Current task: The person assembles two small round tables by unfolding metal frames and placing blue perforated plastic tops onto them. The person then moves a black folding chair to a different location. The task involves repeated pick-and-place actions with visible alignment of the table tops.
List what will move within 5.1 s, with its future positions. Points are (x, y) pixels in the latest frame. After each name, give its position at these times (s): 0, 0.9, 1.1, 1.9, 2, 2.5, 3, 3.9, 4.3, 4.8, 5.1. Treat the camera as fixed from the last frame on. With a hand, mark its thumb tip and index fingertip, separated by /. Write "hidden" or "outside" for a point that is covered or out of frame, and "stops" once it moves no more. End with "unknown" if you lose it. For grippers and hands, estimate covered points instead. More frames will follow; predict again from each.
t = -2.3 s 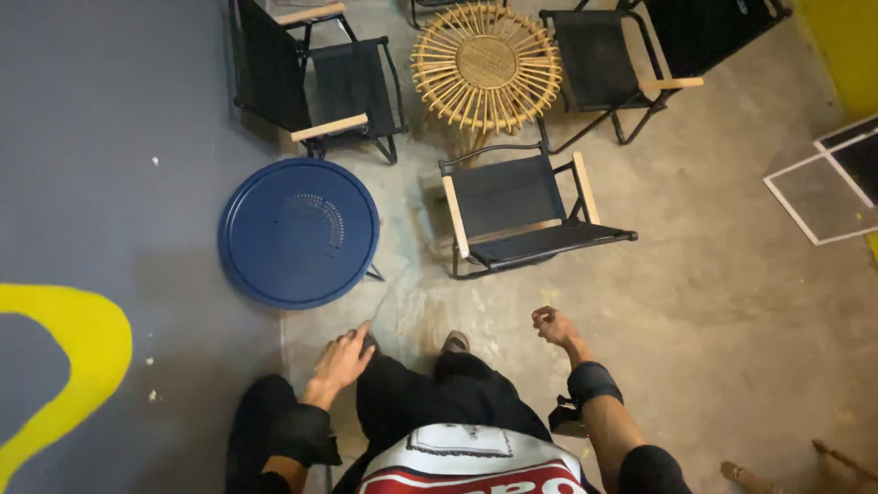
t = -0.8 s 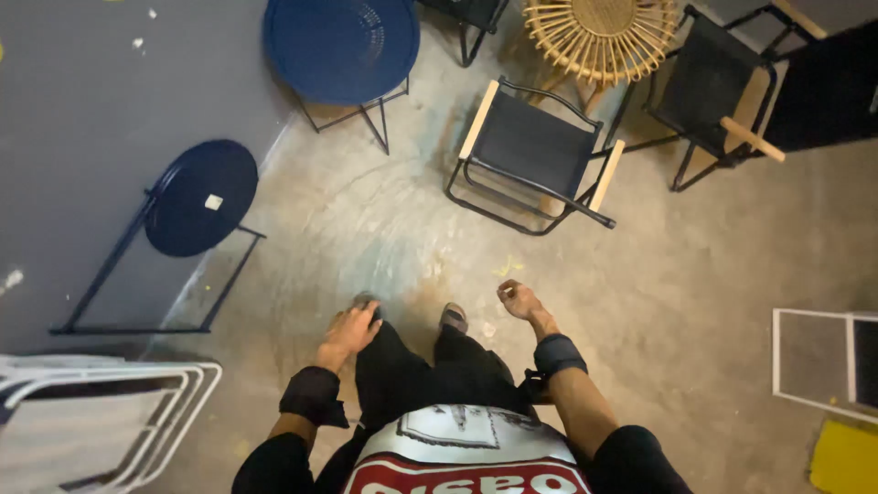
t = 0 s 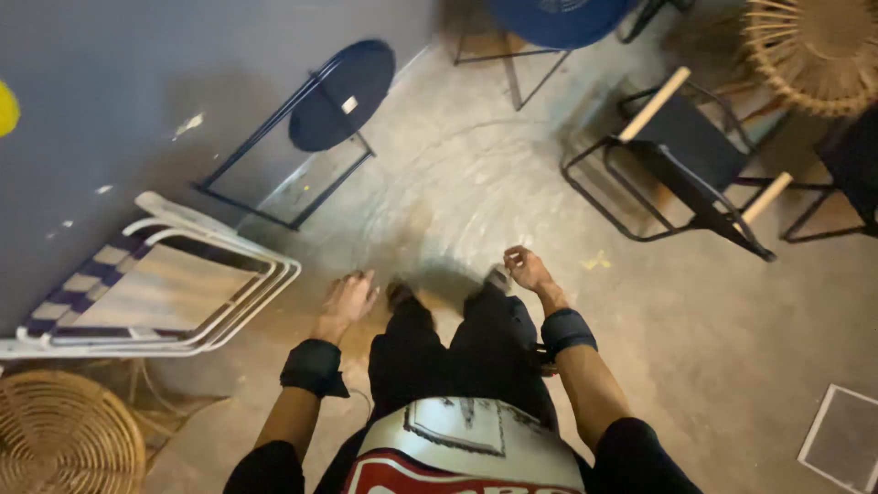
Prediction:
blue folding metal table frame: (284, 155) (284, 155) (284, 155) (305, 175) (310, 178) (334, 195) (344, 184) (442, 127) (458, 131) (455, 119) (454, 127)
left hand: (375, 288)/(367, 281) (301, 198)/(292, 185) (300, 192)/(290, 175) (305, 190)/(293, 173) (305, 189)/(296, 174) (308, 206)/(311, 193) (303, 204)/(297, 190) (411, 160)/(409, 154) (441, 174)/(436, 163) (439, 162)/(437, 146) (438, 167)/(436, 151)
right hand: (506, 261)/(507, 254) (391, 133)/(385, 125) (368, 118)/(367, 108) (364, 112)/(363, 109) (366, 120)/(366, 116) (343, 203)/(345, 194) (335, 188)/(340, 187) (445, 125)/(442, 127) (465, 115)/(461, 114) (462, 98)/(459, 96) (465, 115)/(465, 112)

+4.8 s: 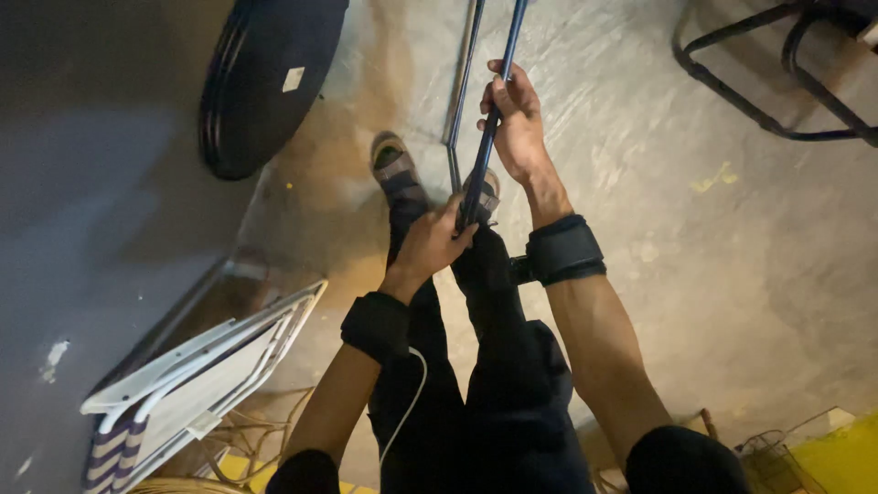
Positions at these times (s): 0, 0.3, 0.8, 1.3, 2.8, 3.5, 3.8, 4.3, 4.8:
blue folding metal table frame: (483, 89) (482, 87) (488, 99) (486, 110) (533, 124) (517, 124) (498, 152) (498, 160) (504, 153)
left hand: (477, 225)/(467, 187) (475, 223)/(465, 185) (488, 248)/(479, 204) (468, 249)/(462, 212) (398, 209)/(401, 196) (419, 243)/(419, 229) stops
right hand: (496, 80)/(489, 67) (507, 107)/(503, 87) (474, 242)/(468, 217) (473, 247)/(475, 230) (584, 243)/(585, 232) (555, 246)/(556, 238) (541, 250)/(543, 243) (534, 251)/(535, 243) (548, 251)/(551, 243)

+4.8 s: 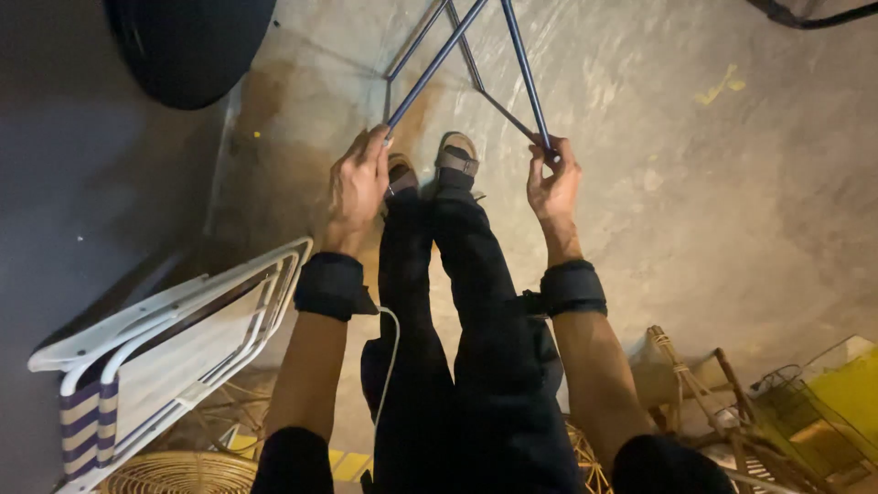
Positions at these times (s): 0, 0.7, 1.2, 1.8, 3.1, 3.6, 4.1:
round blue perforated table top: (189, 30) (189, 30) (189, 30) outside (380, 38) (482, 47) outside
left hand: (386, 147)/(385, 129) (379, 149)/(355, 123) (260, 176)/(230, 144) (224, 114)/(149, 67) (270, 182)/(235, 169) (332, 171)/(286, 151) (360, 115)/(321, 80)
right hand: (539, 150)/(542, 141) (508, 195)/(499, 189) (338, 153)/(332, 147) (199, 32)/(218, 4) (431, 183)/(431, 161) (592, 253)/(593, 241) (625, 198)/(637, 160)

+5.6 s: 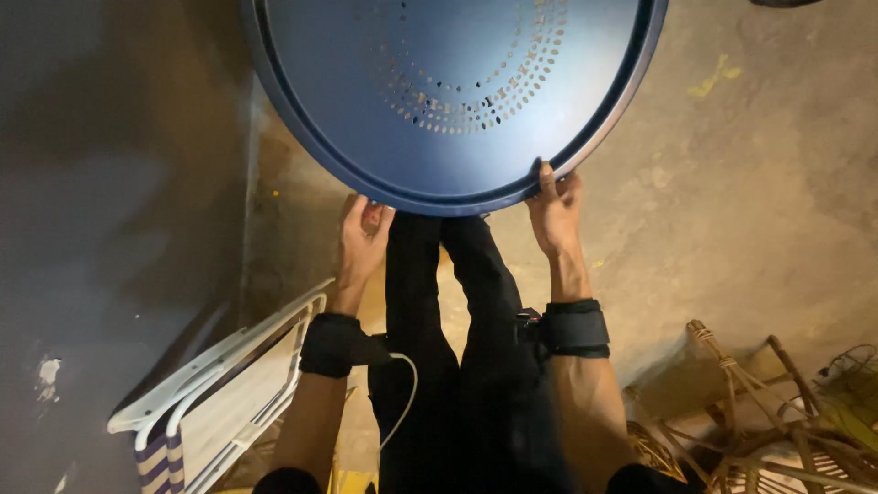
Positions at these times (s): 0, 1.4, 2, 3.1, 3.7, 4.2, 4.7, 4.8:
round blue perforated table top: (456, 34) (448, 48) (452, 52) (454, 49) (452, 50) (455, 44) stops
left hand: (390, 207)/(380, 188) (367, 188)/(378, 187) (359, 195)/(349, 190) (373, 193)/(373, 208) (345, 164)/(335, 159) (332, 138)/(321, 123) (339, 153)/(331, 120) (345, 157)/(341, 134)
right hand: (544, 168)/(546, 151) (542, 182)/(541, 171) (557, 178)/(557, 167) (465, 206)/(462, 205) (458, 210)/(459, 214) (466, 207)/(468, 199) (478, 206)/(485, 202) (482, 206)/(491, 196)

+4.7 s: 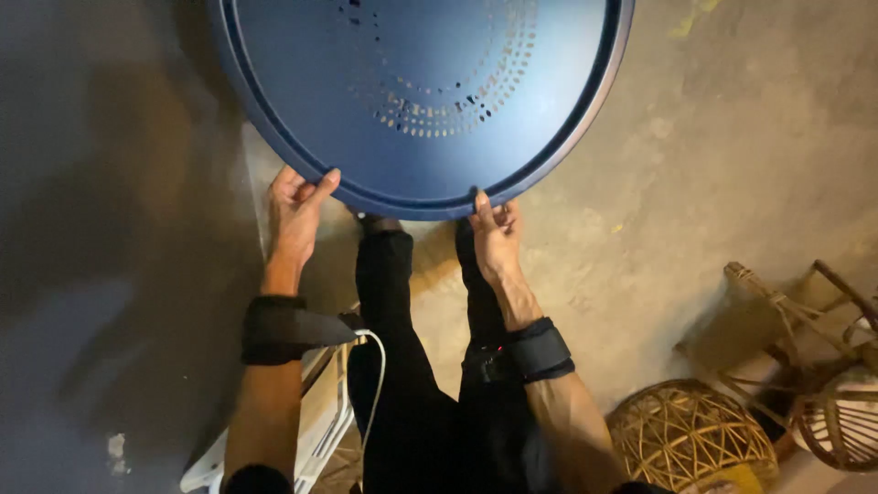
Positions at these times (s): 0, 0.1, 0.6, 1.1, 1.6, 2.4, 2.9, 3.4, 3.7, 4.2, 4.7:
round blue perforated table top: (425, 38) (425, 39) (401, 54) (402, 74) (407, 56) (414, 65) (412, 70) (411, 65) (423, 65) (415, 23) (409, 25)
left hand: (334, 175)/(320, 145) (341, 178)/(333, 156) (379, 225)/(356, 202) (411, 240)/(384, 224) (410, 219)/(386, 204) (418, 221)/(398, 205) (418, 216)/(394, 198) (413, 220)/(400, 218) (389, 216)/(383, 239) (469, 75)/(457, 74) outside
right hand: (482, 195)/(488, 189) (486, 194)/(492, 181) (527, 178)/(527, 160) (544, 173)/(544, 146) (547, 149)/(546, 124) (544, 156)/(555, 161) (537, 157)/(552, 158) (537, 157)/(552, 156) (587, 114)/(612, 92) outside outside

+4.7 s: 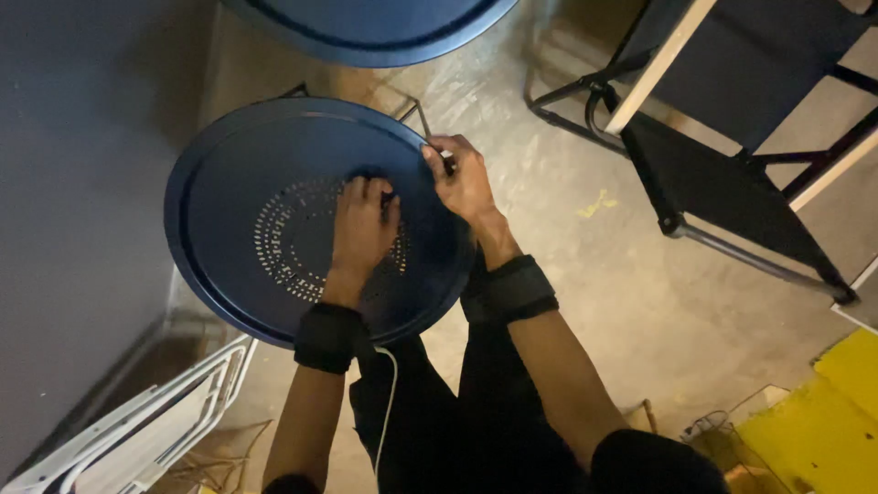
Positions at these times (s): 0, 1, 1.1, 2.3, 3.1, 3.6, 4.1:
round blue perforated table top: (324, 226) (319, 221) (320, 225) (332, 230) (356, 217) (326, 213) (260, 221)
left hand: (396, 200)/(389, 190) (394, 199)/(390, 192) (394, 198)/(389, 193) (322, 297)/(317, 291) (286, 288)/(290, 281) (256, 289)/(259, 280) (200, 302)/(208, 298)
right hand: (426, 151)/(429, 143) (441, 175)/(450, 165) (441, 176)/(449, 165) (464, 274)/(491, 261) (429, 293)/(435, 279) (412, 288)/(413, 281) (365, 296)/(370, 296)

